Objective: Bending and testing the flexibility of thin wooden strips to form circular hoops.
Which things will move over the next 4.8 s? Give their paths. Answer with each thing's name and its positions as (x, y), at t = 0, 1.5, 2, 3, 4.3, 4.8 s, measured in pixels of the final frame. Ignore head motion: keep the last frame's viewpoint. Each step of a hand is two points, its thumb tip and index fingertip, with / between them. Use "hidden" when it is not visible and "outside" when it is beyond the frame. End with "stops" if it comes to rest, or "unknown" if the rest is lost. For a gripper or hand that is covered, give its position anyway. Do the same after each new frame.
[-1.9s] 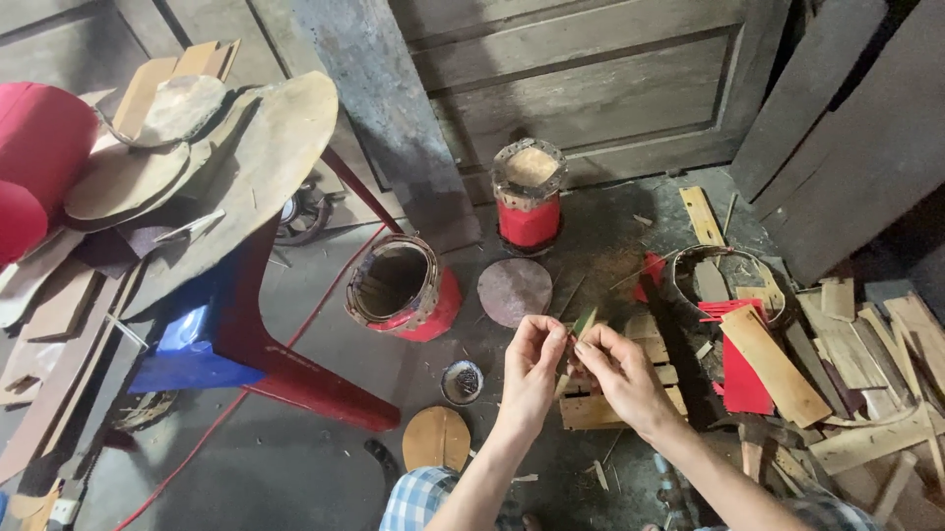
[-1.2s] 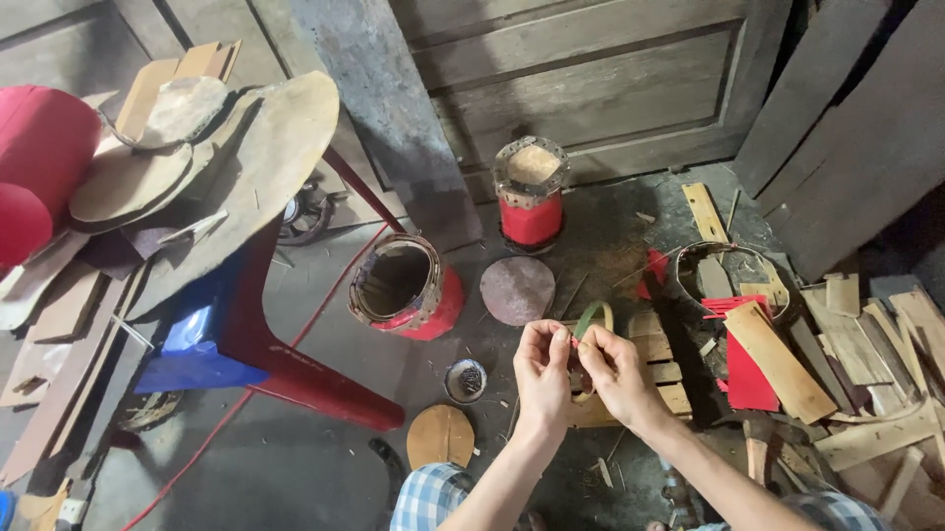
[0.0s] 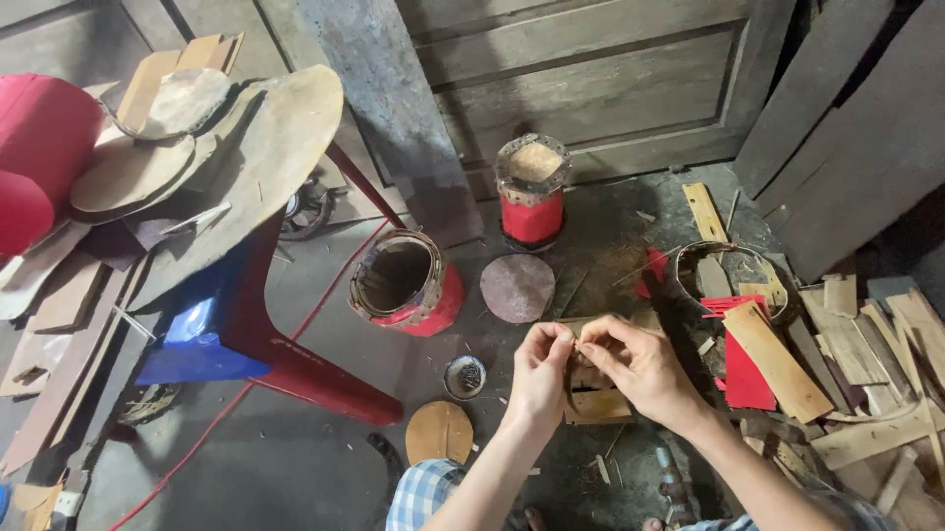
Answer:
thin bamboo hoop with red tie: (594, 366) (588, 344) (597, 341) (608, 364) stops
left hand: (572, 330)/(573, 335) (567, 327)/(569, 331) (585, 341)/(590, 333) (587, 351)/(593, 350) (586, 343)/(588, 337) (580, 350)/(580, 342)
right hand: (579, 345)/(575, 347) (585, 339)/(586, 342) (598, 341)/(600, 343) (601, 355)/(598, 353) (595, 349)/(592, 342) (595, 350)/(591, 341)

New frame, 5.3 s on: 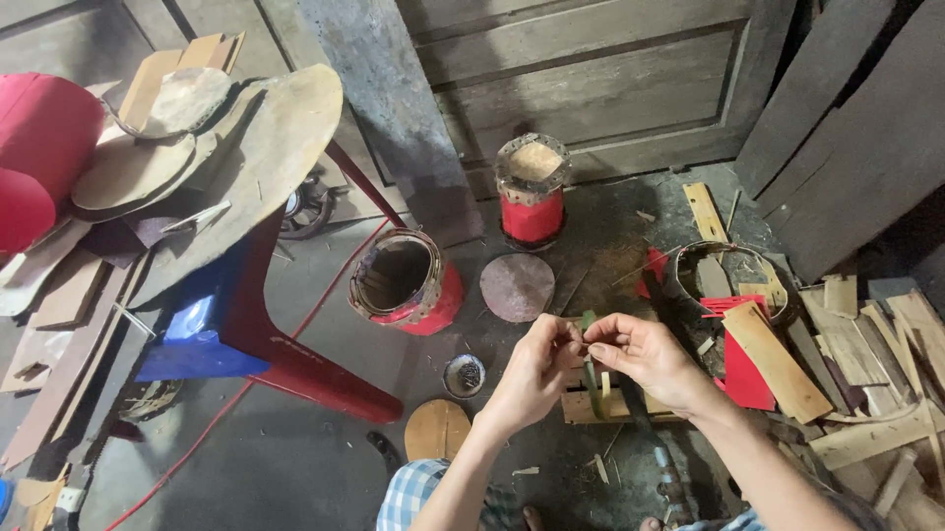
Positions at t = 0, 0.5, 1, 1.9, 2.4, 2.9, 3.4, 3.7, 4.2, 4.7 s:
thin bamboo hoop with red tie: (595, 364) (588, 365) (590, 365) (584, 333) (582, 348) (581, 338) (578, 333) (574, 329) stops
left hand: (572, 345)/(572, 342) (579, 346)/(579, 346) (570, 329)/(573, 336) (584, 331)/(582, 330) (582, 336)/(584, 339) (573, 336)/(572, 341) (574, 331)/(573, 339) (580, 339)/(589, 351) (569, 353)/(553, 364) (562, 340)/(564, 357)
right hand: (588, 346)/(584, 336) (587, 354)/(581, 341) (579, 350)/(582, 337) (591, 338)/(591, 337) (595, 337)/(598, 337) (598, 334)/(600, 335) (602, 329)/(606, 328) (602, 334)/(605, 336) (595, 335)/(595, 335) (592, 331)/(599, 331)

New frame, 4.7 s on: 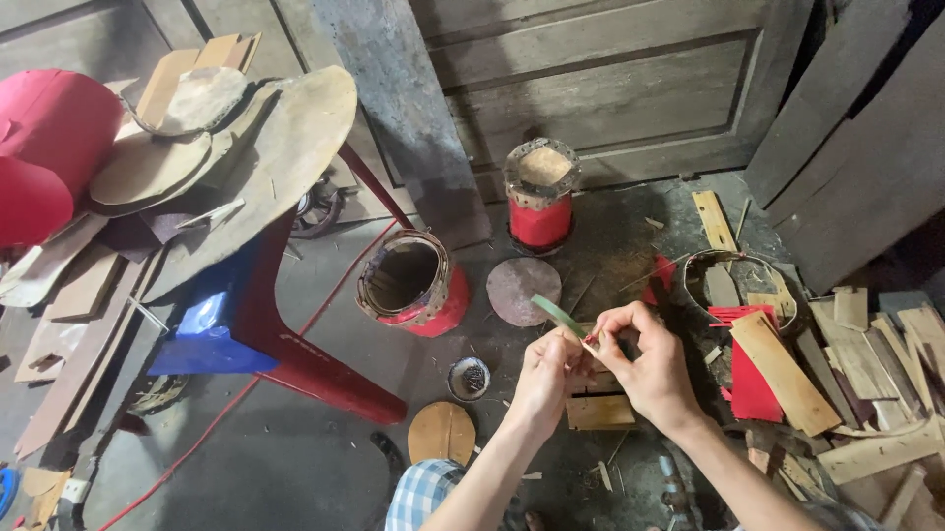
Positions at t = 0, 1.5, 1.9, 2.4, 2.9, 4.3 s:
thin bamboo hoop with red tie: (577, 332) (586, 359) (593, 369) (593, 367) (592, 363) (595, 377)
left hand: (571, 346)/(573, 363) (547, 327)/(555, 315) (550, 323)/(566, 333) (544, 321)/(558, 330) (540, 321)/(554, 327) (592, 364)/(596, 352)
right hand: (602, 337)/(608, 338) (614, 327)/(608, 306) (620, 332)/(602, 320) (610, 339)/(603, 310) (623, 313)/(610, 327) (606, 362)/(602, 382)

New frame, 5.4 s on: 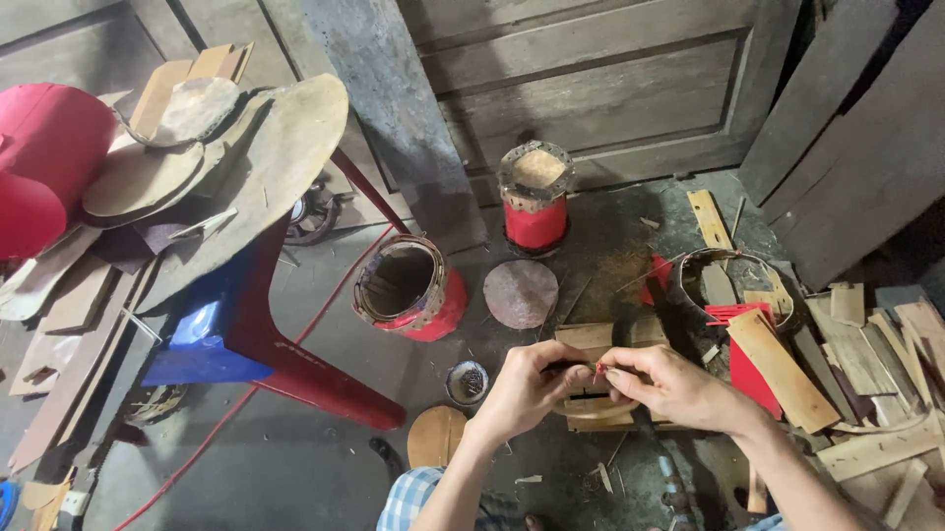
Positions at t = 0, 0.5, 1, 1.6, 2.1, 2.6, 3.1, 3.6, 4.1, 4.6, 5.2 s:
thin bamboo hoop with red tie: (594, 383) (594, 392) (593, 391) (593, 379) (593, 377) (591, 376) (609, 375) (600, 343) (600, 353) (595, 350) (592, 346)
left hand: (588, 372)/(588, 367) (591, 377)/(599, 370) (591, 380)/(599, 372) (584, 370)/(587, 360) (585, 369)/(589, 358) (586, 366)/(591, 356) (571, 341)/(567, 322) (547, 325)/(559, 324) (553, 330)/(563, 330) (555, 326)/(556, 339) (548, 321)/(552, 360)
right hand: (605, 381)/(590, 386) (607, 387)/(604, 398) (604, 386)/(605, 400) (606, 374)/(602, 377) (607, 372)/(599, 376) (605, 370)/(597, 375) (627, 330)/(614, 350) (591, 381)/(636, 263) (607, 404)/(572, 309) (603, 410)/(561, 316) (618, 384)/(569, 305)

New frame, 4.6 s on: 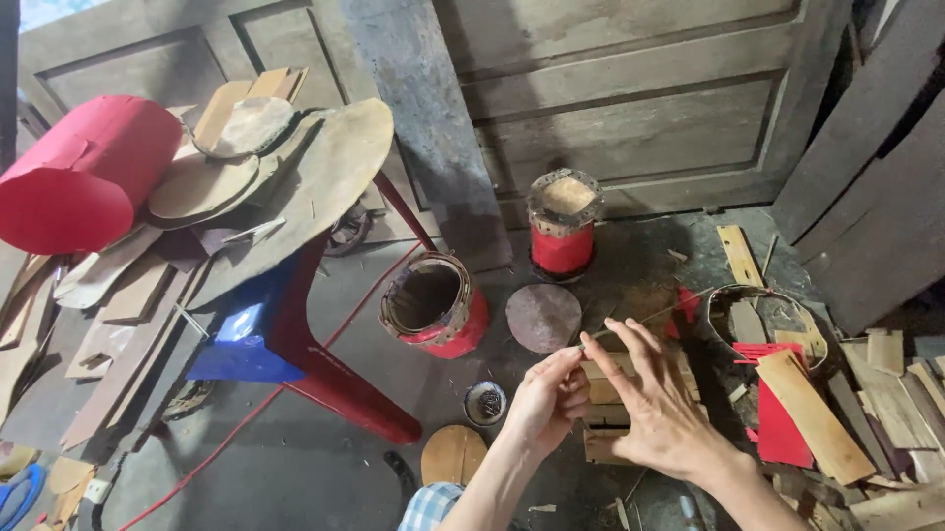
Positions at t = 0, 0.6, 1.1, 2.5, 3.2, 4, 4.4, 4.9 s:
thin bamboo hoop with red tie: (620, 376) (617, 372) (623, 373) (619, 315) (631, 380) (612, 356) (610, 370) (639, 377)
left hand: (580, 350)/(581, 363) (574, 344)/(576, 383) (579, 344)/(582, 385) (552, 283)/(567, 291) (593, 378)/(596, 364) (579, 362)/(575, 356) (548, 329)/(573, 340) (584, 352)/(588, 361)
right hand: (625, 439)/(587, 340) (642, 414)/(596, 329) (654, 401)/(604, 326) (739, 260)/(706, 247) (657, 364)/(652, 364) (633, 392)/(622, 393) (645, 397)/(635, 405) (704, 362)/(682, 393)

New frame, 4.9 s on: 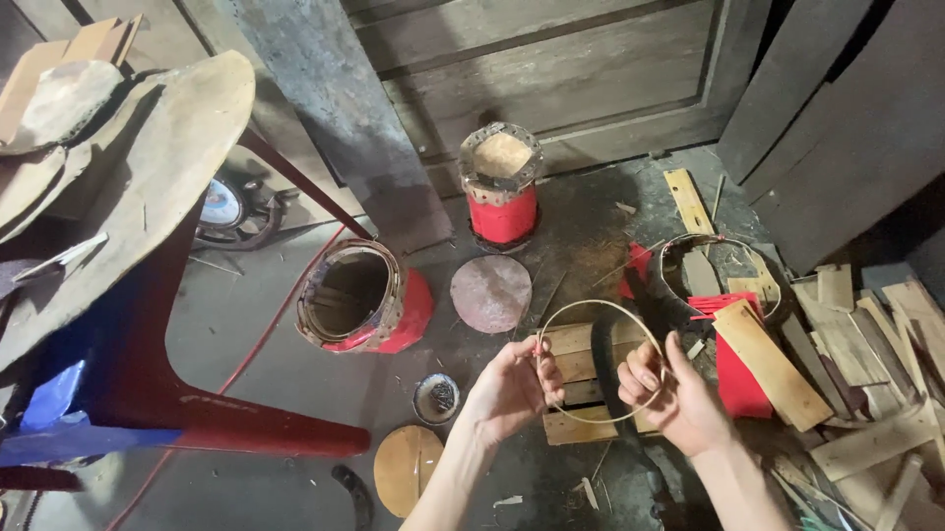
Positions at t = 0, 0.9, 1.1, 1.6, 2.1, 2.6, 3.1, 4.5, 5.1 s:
thin bamboo hoop with red tie: (600, 361) (600, 386) (596, 380) (574, 367) (580, 371) (573, 369) (566, 369) (533, 334) (530, 331)
left hand: (536, 340)/(540, 351) (536, 350)/(548, 384) (528, 347)/(544, 375) (509, 341)/(519, 355) (520, 343)/(526, 363) (507, 340)/(519, 361) (500, 339)/(530, 358) (503, 356)/(505, 344) (502, 355)/(504, 345)
right hand: (669, 335)/(647, 373) (658, 328)/(658, 386) (664, 326)/(653, 377) (639, 355)/(602, 331) (641, 366)/(616, 342) (667, 348)/(600, 332) (630, 369)/(614, 344) (632, 469)/(659, 453) (641, 496)/(670, 478)

